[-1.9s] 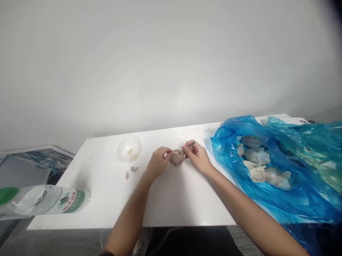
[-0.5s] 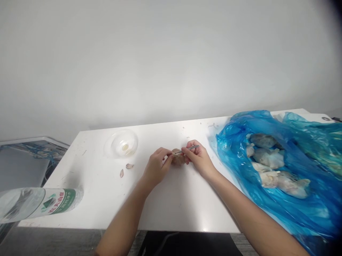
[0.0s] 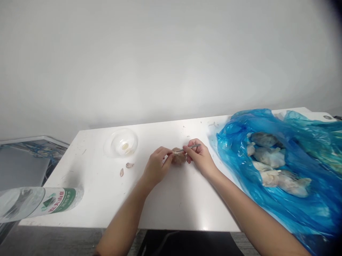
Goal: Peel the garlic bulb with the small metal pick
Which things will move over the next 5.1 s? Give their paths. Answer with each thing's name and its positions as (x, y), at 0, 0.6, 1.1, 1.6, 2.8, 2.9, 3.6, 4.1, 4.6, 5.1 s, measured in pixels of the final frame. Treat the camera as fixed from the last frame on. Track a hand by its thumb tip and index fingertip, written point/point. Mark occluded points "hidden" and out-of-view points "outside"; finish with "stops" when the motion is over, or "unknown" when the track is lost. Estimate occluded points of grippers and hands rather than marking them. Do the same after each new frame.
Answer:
small metal pick: (186, 149) (187, 150) (190, 148) (199, 144) (203, 142) (199, 145) (189, 148) (189, 150) (195, 146) (189, 149)
left hand: (171, 155)/(172, 158) (171, 154)/(173, 158) (172, 154)/(173, 158) (171, 154)/(172, 158) (161, 152)/(162, 157) stops
right hand: (182, 146)/(189, 148) (181, 147)/(185, 143) (184, 146)/(187, 141) (196, 143)/(194, 138) (197, 142)/(199, 141) (194, 143)/(196, 143) (185, 148)/(186, 145) (186, 152)/(186, 149) (190, 145)/(193, 145) (184, 146)/(187, 147)

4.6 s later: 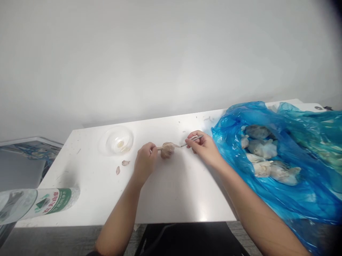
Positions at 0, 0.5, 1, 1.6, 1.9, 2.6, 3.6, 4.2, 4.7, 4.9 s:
small metal pick: (190, 142) (184, 144) (184, 145) (187, 143) (186, 142) (183, 144) (185, 143) (179, 147) stops
left hand: (154, 149)/(156, 154) (154, 149)/(155, 154) (154, 149)/(156, 154) (154, 149)/(155, 154) (153, 149)/(155, 154) (153, 149)/(155, 153) (159, 146)/(159, 155) (165, 150)/(164, 153) stops
right hand: (185, 140)/(188, 140) (179, 141)/(182, 142) (179, 142)/(181, 141) (183, 141)/(184, 139) (182, 138)/(185, 138) (177, 142)/(179, 140) (181, 141)/(181, 138) (176, 148)/(176, 148) (171, 148)/(171, 148) (172, 148)/(172, 149)

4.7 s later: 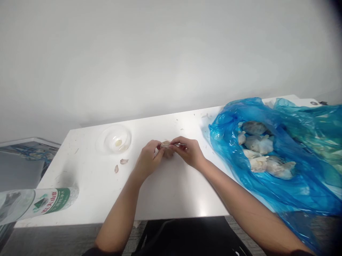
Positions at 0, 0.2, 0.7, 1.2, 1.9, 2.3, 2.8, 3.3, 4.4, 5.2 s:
small metal pick: (174, 145) (174, 145) (173, 147) (173, 147) (174, 146) (178, 144) (192, 137) (179, 146) (176, 144) (175, 146)
left hand: (162, 148)/(162, 150) (162, 149)/(162, 151) (160, 149)/(161, 149) (160, 148)/(162, 148) (161, 146)/(162, 149) (160, 147)/(161, 148) (157, 146)/(159, 147) (157, 145)/(160, 145) stops
right hand: (169, 145)/(168, 146) (170, 145)/(170, 146) (169, 148)/(169, 149) (169, 148)/(168, 148) (170, 147)/(171, 150) (174, 145)/(175, 148) (190, 137)/(190, 139) (174, 147)/(176, 148) (171, 145)/(174, 146) (170, 145)/(174, 145)

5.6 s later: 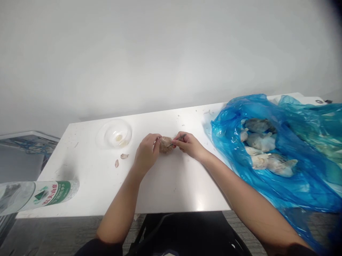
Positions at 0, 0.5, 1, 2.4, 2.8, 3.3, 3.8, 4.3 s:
small metal pick: (177, 141) (177, 142) (176, 144) (177, 144) (176, 146) (175, 148) (171, 150) (176, 145)
right hand: (170, 141)/(175, 142) (171, 143)/(175, 144) (171, 144)/(175, 146) (173, 144)/(176, 143) (172, 147)/(176, 146) (168, 152)/(173, 148) (167, 156)/(170, 153) (171, 147)/(174, 146)

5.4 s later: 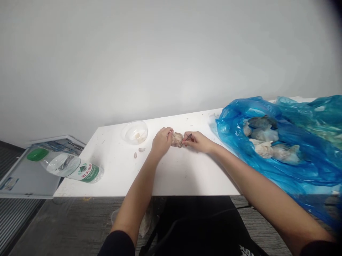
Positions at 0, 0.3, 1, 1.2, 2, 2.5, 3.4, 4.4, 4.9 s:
garlic bulb: (177, 139) (176, 138) (174, 140) (173, 140) (172, 141) (173, 141) (170, 136) stops
left hand: (170, 132)/(174, 133) (168, 132)/(172, 133) (169, 133)/(173, 133) (171, 133)/(173, 133) (169, 133)/(170, 135) (171, 132)/(165, 140) (166, 127)/(161, 136) stops
right hand: (182, 143)/(184, 144) (186, 142)/(187, 144) (182, 141)/(184, 141) (181, 142)/(184, 143) (179, 142)/(181, 142) (179, 145)/(181, 146) (181, 139)/(185, 140) (183, 132)/(188, 135) (182, 133)/(187, 136)

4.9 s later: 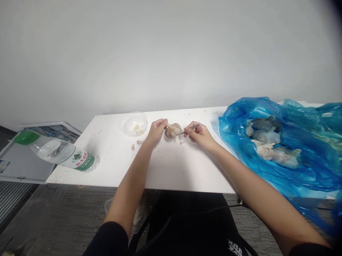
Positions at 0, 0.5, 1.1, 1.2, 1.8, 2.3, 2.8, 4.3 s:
left hand: (168, 120)/(164, 128) (169, 118)/(164, 128) (169, 117)/(164, 128) (169, 117)/(164, 128) (169, 117)/(165, 127) (167, 115)/(164, 126) (170, 121)/(164, 131) (174, 125)/(168, 134)

